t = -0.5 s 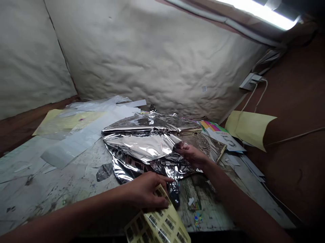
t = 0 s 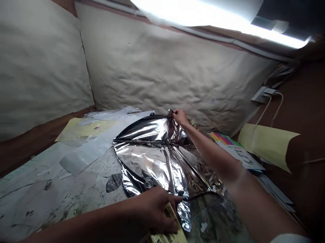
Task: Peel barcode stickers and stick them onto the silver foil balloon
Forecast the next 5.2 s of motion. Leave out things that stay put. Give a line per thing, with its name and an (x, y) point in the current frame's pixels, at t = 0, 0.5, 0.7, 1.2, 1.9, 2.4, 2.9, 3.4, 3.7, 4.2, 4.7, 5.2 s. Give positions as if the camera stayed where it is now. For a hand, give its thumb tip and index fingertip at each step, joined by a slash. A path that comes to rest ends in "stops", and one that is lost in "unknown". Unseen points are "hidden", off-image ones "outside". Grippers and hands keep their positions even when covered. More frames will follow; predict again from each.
yellow barcode sticker sheet: (168, 231) (173, 219) (173, 202) (167, 214) (165, 209) outside outside (145, 242) outside outside outside outside
silver foil balloon: (162, 167) (162, 167) (162, 167) (162, 167) (162, 167) (162, 167) (162, 167) (162, 167) (162, 167) (169, 163) (164, 160) (164, 160)
left hand: (177, 235)/(174, 228) (179, 218)/(177, 210) (170, 167)/(167, 170) (170, 168)/(167, 173) (166, 163)/(165, 175) (169, 222)/(165, 233) (172, 228)/(166, 236) (171, 204)/(163, 212) outside/(161, 233) (176, 223)/(170, 219) (171, 221)/(166, 219) (170, 219)/(166, 219)

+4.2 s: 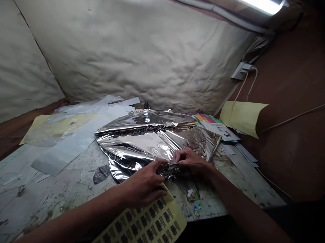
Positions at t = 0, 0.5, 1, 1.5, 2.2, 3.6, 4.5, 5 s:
yellow barcode sticker sheet: (145, 223) (141, 225) (141, 222) (142, 219) (157, 192) (158, 197) (149, 194) (154, 219)
silver foil balloon: (152, 146) (150, 144) (150, 145) (143, 122) (142, 119) (150, 119) stops
left hand: (164, 196)/(159, 194) (160, 196)/(156, 194) (160, 194)/(156, 194) (162, 200)/(157, 198) (163, 173)/(162, 177) (158, 157)/(154, 160) (157, 155)/(156, 165) (161, 199)/(160, 205)
right hand: (175, 165)/(177, 165) (171, 152)/(174, 152) (170, 150)/(173, 150) (159, 105)/(163, 108) (150, 109)/(150, 105) (158, 156)/(158, 155) (174, 144)/(174, 144) (172, 165)/(173, 164)

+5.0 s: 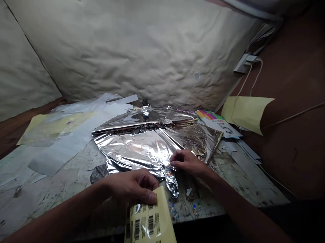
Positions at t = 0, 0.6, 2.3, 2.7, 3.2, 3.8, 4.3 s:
yellow barcode sticker sheet: (149, 221) (138, 218) (160, 191) (157, 175) (152, 174) (146, 182) (146, 184)
silver foil balloon: (151, 145) (151, 145) hidden (146, 118) stops
left hand: (156, 201)/(156, 206) (147, 191)/(151, 197) (162, 185)/(159, 185) (146, 144)/(146, 148) (150, 146)/(150, 146) (151, 151)/(152, 157) (152, 155)/(150, 161)
right hand: (170, 164)/(172, 163) (174, 175)/(168, 176) unknown

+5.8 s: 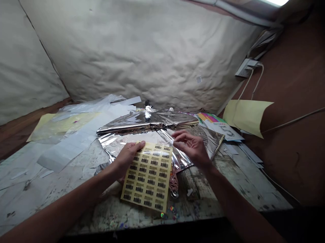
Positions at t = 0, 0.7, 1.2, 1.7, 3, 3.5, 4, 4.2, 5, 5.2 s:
yellow barcode sticker sheet: (148, 177) (135, 219) (142, 213) (146, 217) (153, 212) (156, 207) (164, 187) (158, 192) (162, 193) (162, 192)
silver foil balloon: (153, 138) (153, 138) (154, 146) (152, 144) (149, 142) (146, 120) (142, 119) (144, 118) (150, 120) (150, 120)
left hand: (148, 144)/(146, 156) (161, 190)/(148, 200) (164, 183)/(155, 193) (165, 189)/(156, 198) (165, 184)/(162, 193) (165, 184)/(164, 191) (163, 186)/(160, 191) (162, 169)/(157, 181) (160, 158)/(159, 164) (158, 158)/(156, 166)
right hand: (173, 146)/(174, 146) (173, 165)/(168, 158) (175, 167)/(175, 168) (176, 153)/(177, 155) (168, 144)/(171, 143) (157, 103)/(158, 104) (146, 107)/(147, 105) (155, 113)/(155, 112) (161, 155)/(158, 153) (161, 156)/(158, 155)

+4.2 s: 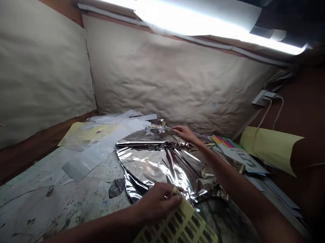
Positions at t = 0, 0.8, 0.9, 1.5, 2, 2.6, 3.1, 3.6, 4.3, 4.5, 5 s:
yellow barcode sticker sheet: (178, 226) (181, 228) (181, 227) (178, 229) (179, 229) (176, 228) (185, 229) outside outside outside outside
silver foil balloon: (164, 167) (164, 167) (164, 167) (164, 167) (164, 167) (164, 167) (164, 167) (164, 167) (164, 167) (164, 167) (174, 166)
left hand: (182, 197)/(175, 210) (178, 183)/(176, 189) (176, 182)/(172, 191) (177, 182)/(173, 191) (176, 182)/(170, 192) (176, 183)/(176, 192) (182, 187)/(176, 199) (189, 221)/(186, 236) (192, 237)/outside (192, 237)/outside (186, 224)/(180, 236)
right hand: (172, 132)/(171, 130) (179, 180)/(176, 176) (179, 180)/(176, 179) (178, 181)/(178, 180) (178, 180)/(177, 180) (178, 181)/(177, 180) (186, 180)/(184, 180) (196, 183)/(197, 183) (187, 192)/(187, 193) (187, 191)/(183, 183) (192, 195)/(192, 196)

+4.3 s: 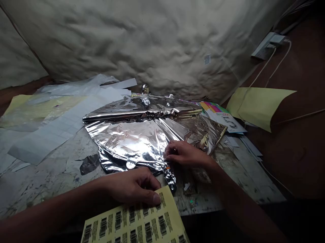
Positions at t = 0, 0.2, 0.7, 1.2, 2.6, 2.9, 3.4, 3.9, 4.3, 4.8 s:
yellow barcode sticker sheet: (137, 224) (138, 224) (138, 216) (146, 209) (144, 178) (142, 178) (140, 179) (128, 215) (128, 213) (124, 214)
silver foil balloon: (150, 140) (150, 140) (147, 137) (143, 127) (143, 105) stops
left hand: (163, 201)/(162, 214) (163, 200)/(160, 211) (159, 190)/(154, 198) (157, 186)/(157, 190) (152, 147)/(153, 144) (150, 146)/(153, 144) (147, 147)/(148, 152) (155, 203)/(165, 170) (154, 205)/(165, 170) (151, 207)/(162, 164)
right hand: (167, 158)/(167, 159) (168, 157)/(164, 150) (171, 161)/(171, 161) (172, 121)/(172, 125) (155, 147)/(153, 143) (155, 144)/(153, 142) (165, 147)/(166, 146) (165, 160)/(165, 159) (170, 161)/(164, 158) (170, 163)/(162, 160)

